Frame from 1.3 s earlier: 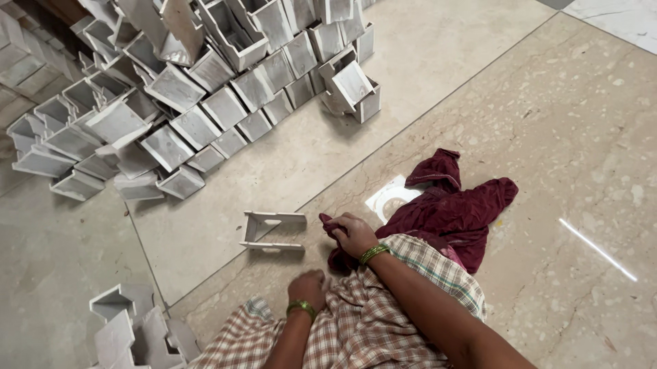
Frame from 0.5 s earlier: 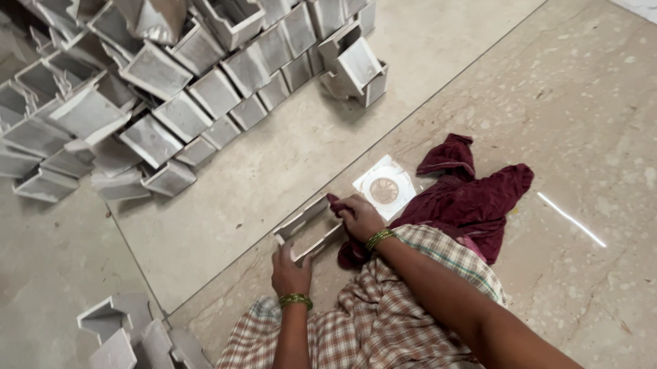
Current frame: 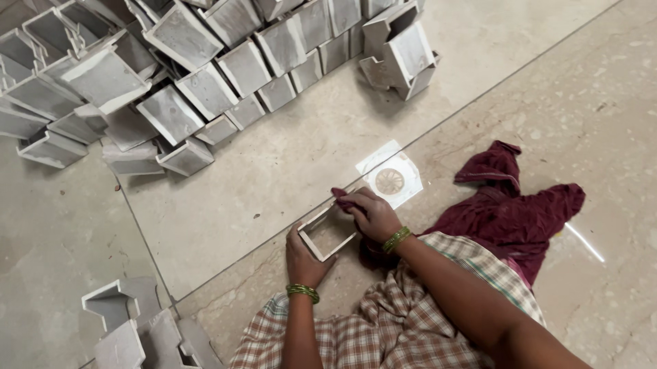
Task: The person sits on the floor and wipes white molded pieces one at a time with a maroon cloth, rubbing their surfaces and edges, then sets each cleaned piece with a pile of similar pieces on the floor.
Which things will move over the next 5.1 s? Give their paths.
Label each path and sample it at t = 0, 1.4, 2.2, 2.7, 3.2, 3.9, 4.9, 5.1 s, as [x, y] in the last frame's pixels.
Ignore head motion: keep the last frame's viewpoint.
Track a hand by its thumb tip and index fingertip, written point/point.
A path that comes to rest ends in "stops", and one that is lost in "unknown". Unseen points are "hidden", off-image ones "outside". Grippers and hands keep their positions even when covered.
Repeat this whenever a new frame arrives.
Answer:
white U-shaped molded piece: [331, 228] [334, 220] [336, 217] [327, 214] [335, 220] [329, 224] [349, 216] [351, 227]
maroon cloth: [498, 217] [503, 218] [504, 220] [500, 217] [493, 212] [485, 210] [507, 215] [512, 216]
left hand: [337, 254]/[298, 221] [346, 249]/[301, 227] [347, 250]/[301, 226] [335, 239]/[296, 227] [313, 233]/[315, 239] [341, 267]/[280, 233] [358, 264]/[316, 241] [363, 270]/[319, 243]
right hand: [351, 208]/[344, 198] [357, 232]/[346, 225] [375, 200]/[368, 189] [371, 189]/[367, 174] [324, 244]/[318, 230] [336, 256]/[319, 232] [345, 256]/[330, 246] [364, 212]/[355, 198]

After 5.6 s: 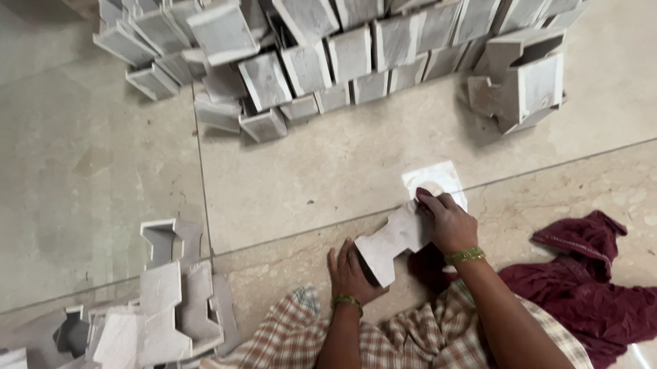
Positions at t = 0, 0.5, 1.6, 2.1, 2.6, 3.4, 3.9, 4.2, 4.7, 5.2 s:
right hand: [419, 215]/[417, 202] [406, 214]/[403, 201] [373, 260]/[371, 248] [381, 251]/[375, 238] [388, 247]/[379, 231] [398, 236]/[396, 227] [395, 266]/[384, 251] [401, 258]/[397, 244] [416, 241]/[418, 230] [412, 220]/[415, 211]

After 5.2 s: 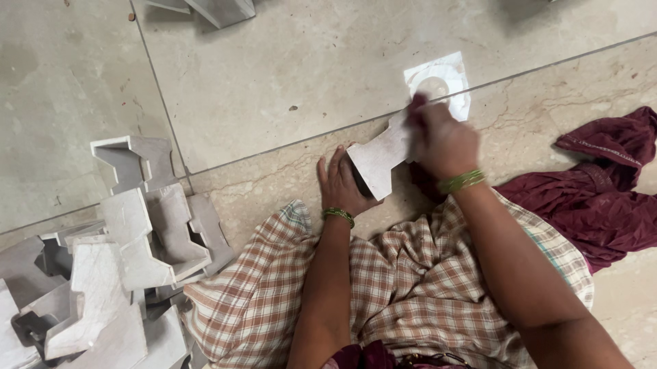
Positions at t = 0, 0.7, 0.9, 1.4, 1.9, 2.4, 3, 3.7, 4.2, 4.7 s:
white U-shaped molded piece: [392, 147] [401, 142] [389, 148] [391, 145] [388, 151] [403, 139] [392, 144] [405, 124] [314, 121] [280, 98]
maroon cloth: [580, 203] [580, 204] [580, 203] [582, 204] [582, 203] [579, 202] [580, 203] [593, 193] [569, 190] [538, 190]
left hand: [383, 199]/[343, 155] [379, 197]/[356, 158] [382, 197]/[346, 151] [386, 196]/[347, 149] [384, 194]/[347, 149] [384, 195]/[344, 153] [384, 198]/[344, 151] [398, 180]/[353, 132] [324, 183]/[250, 134] [307, 183]/[222, 151]
right hand: [414, 125]/[418, 114] [366, 179]/[364, 169] [412, 128]/[413, 119] [408, 154]/[411, 145] [392, 145]/[391, 139] [379, 152]/[379, 146] [419, 112]/[418, 98] [475, 116]/[481, 106] [378, 222]/[367, 221] [285, 221]/[269, 214]

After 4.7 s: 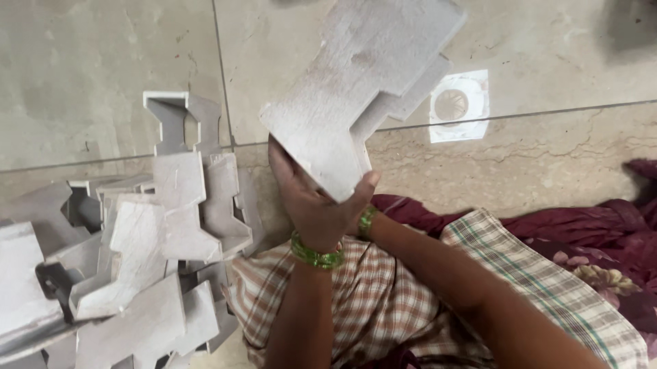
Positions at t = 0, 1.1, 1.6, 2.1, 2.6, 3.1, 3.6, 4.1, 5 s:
white U-shaped molded piece: [359, 82] [396, 103] [425, 114] [414, 140] [412, 155] [432, 150] [433, 140] [440, 140] [441, 156]
maroon cloth: [585, 225] [611, 230] [639, 195] [637, 266] [647, 274] [636, 269] [650, 274] [647, 276] [638, 282]
left hand: [371, 178]/[282, 127] [391, 173]/[325, 119] [418, 166]/[367, 122] [389, 141]/[395, 156] [368, 146]/[345, 131] [413, 191]/[384, 131] [425, 197]/[371, 133] [409, 183]/[374, 137] [412, 189]/[383, 145]
right hand: [309, 208]/[295, 199] [627, 184]/[636, 167] outside [474, 135]/[482, 123] [439, 145]/[447, 119] [489, 108]/[494, 87] [473, 135]/[481, 109] [411, 172]/[404, 160] [418, 190]/[413, 181]

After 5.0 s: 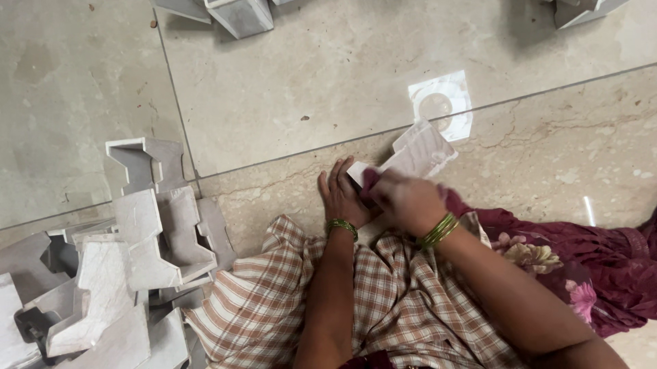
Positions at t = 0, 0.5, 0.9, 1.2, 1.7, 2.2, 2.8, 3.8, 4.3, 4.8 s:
white U-shaped molded piece: [404, 162] [403, 161] [399, 164] [413, 155] [418, 154] [398, 167] [400, 164] [408, 156] [407, 153] [403, 140]
maroon cloth: [595, 256] [597, 260] [603, 257] [599, 259] [595, 253] [605, 255] [607, 258] [607, 251] [609, 252] [619, 245]
left hand: [384, 197]/[348, 159] [387, 198]/[347, 159] [386, 197]/[348, 158] [377, 198]/[357, 165] [379, 194]/[359, 159] [390, 197]/[353, 157] [387, 197]/[351, 156] [389, 195]/[352, 154] [388, 192]/[352, 151] [387, 177]/[349, 139]
right hand: [385, 197]/[380, 189] [388, 205]/[393, 194] [423, 182]/[427, 173] [372, 186]/[365, 177] [374, 184]/[363, 177] [425, 149]/[420, 140] [433, 169]/[432, 160] [426, 148]/[432, 136] [404, 174]/[408, 174] [434, 159]/[429, 146]

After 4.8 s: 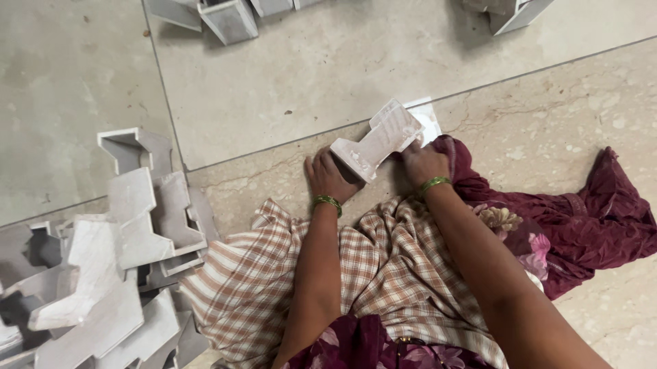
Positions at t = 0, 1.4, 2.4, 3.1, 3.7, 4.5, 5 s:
white U-shaped molded piece: [378, 141] [341, 140] [345, 150] [353, 154] [355, 156] [361, 164] [359, 166]
maroon cloth: [570, 220] [575, 220] [578, 221] [579, 222] [553, 218] stops
left hand: [366, 177]/[329, 143] [343, 176]/[323, 122] [359, 177]/[335, 140] [372, 178]/[318, 147] [364, 185]/[352, 159] [370, 198]/[359, 174] [367, 195]/[354, 166]
right hand: [406, 158]/[402, 147] [422, 129]/[426, 99] [386, 181]/[387, 151] [397, 129]/[386, 97] [352, 187]/[341, 172] [354, 187]/[350, 181] [362, 197]/[356, 190]

